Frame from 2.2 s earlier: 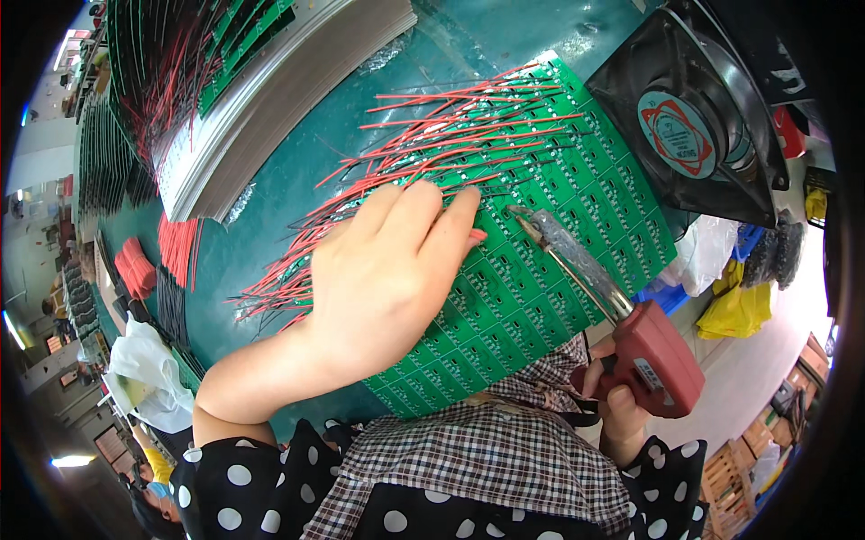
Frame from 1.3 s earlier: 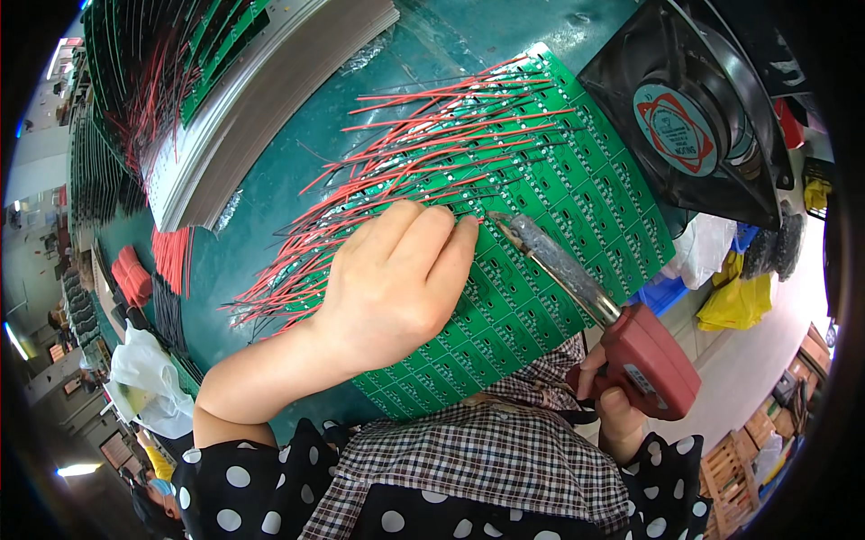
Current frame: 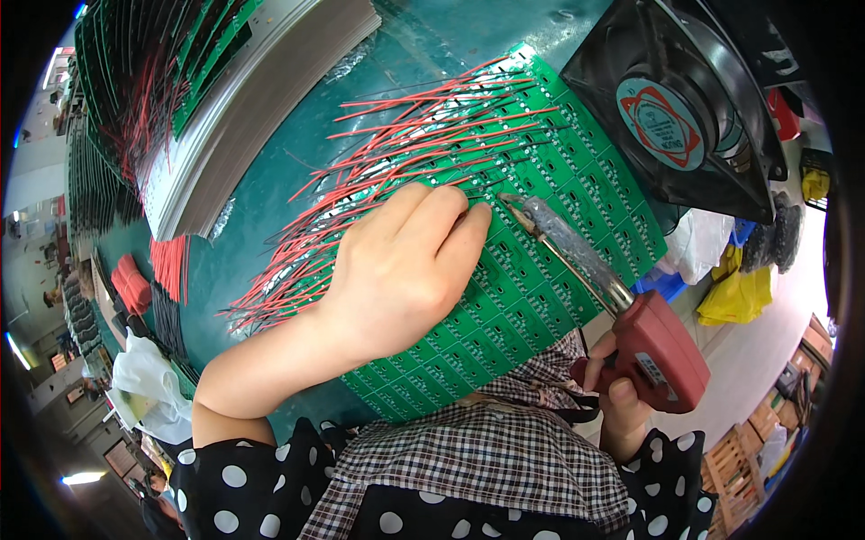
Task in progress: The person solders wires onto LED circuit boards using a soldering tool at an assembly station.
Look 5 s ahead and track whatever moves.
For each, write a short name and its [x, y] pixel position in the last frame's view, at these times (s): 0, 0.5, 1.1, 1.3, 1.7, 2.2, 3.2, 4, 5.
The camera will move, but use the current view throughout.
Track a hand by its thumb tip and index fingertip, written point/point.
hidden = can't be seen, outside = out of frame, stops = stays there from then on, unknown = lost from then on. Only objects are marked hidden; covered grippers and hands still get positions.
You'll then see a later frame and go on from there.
red soldering gun: [645, 328] [633, 341] [662, 301] [659, 305] [657, 318] [660, 328] [662, 330] [660, 332] [597, 371]
small bunch of red wires: hidden hidden hidden hidden [179, 244] [185, 241] [170, 280] [186, 245] [534, 404]
left hand: [451, 238]/[478, 208] [453, 239]/[478, 212] [314, 265]/[310, 243] [193, 265]/[183, 252] [193, 256]/[185, 244] [189, 248]/[189, 241] [165, 287]/[167, 276] [190, 252]/[188, 250] [517, 407]/[524, 405]
right hand: [620, 389]/[622, 304] [581, 402]/[599, 323] [645, 357]/[654, 306] [638, 362]/[645, 313] [634, 373]/[639, 328] [632, 383]/[642, 334] [636, 385]/[654, 332] [635, 385]/[653, 333] [582, 399]/[612, 370]

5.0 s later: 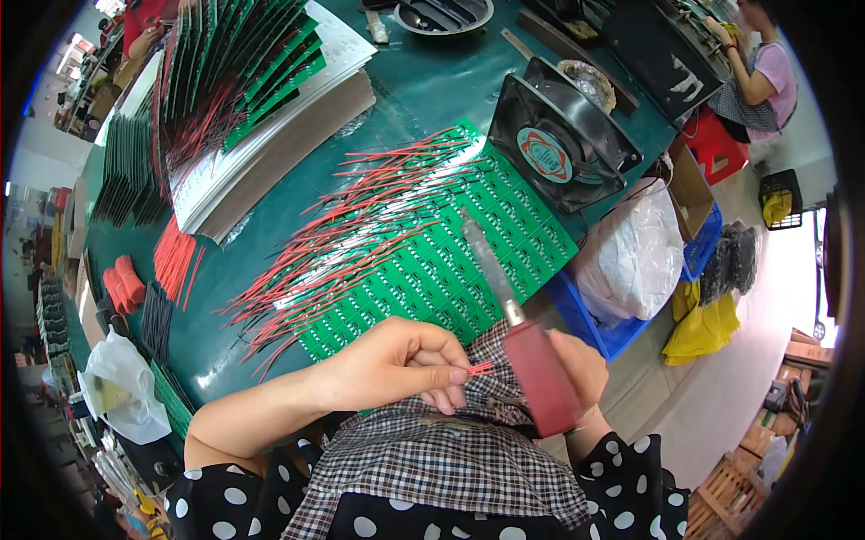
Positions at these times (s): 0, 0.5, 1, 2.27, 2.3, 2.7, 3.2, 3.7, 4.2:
red soldering gun: [527, 348] [585, 309] [587, 309] [583, 326] [583, 328] [597, 297] [587, 308] [589, 299] [597, 292]
small bunch of red wires: [473, 369] [439, 210] [455, 218] [453, 217] [453, 218] [456, 213] [466, 202] [466, 201] [482, 189]
left hand: [460, 376]/[467, 380] [403, 229]/[424, 207] [428, 246]/[443, 220] [426, 247]/[442, 220] [425, 249]/[442, 222] [436, 237]/[445, 213] [444, 230]/[458, 207] [442, 230]/[456, 207] [455, 214]/[478, 192]
right hand: [521, 380]/[537, 340] [552, 359]/[566, 310] [562, 355]/[568, 306] [542, 363]/[554, 326] [541, 363]/[554, 328] [578, 340]/[577, 293] [561, 355]/[565, 306] [566, 347]/[567, 296] [574, 332]/[572, 289]

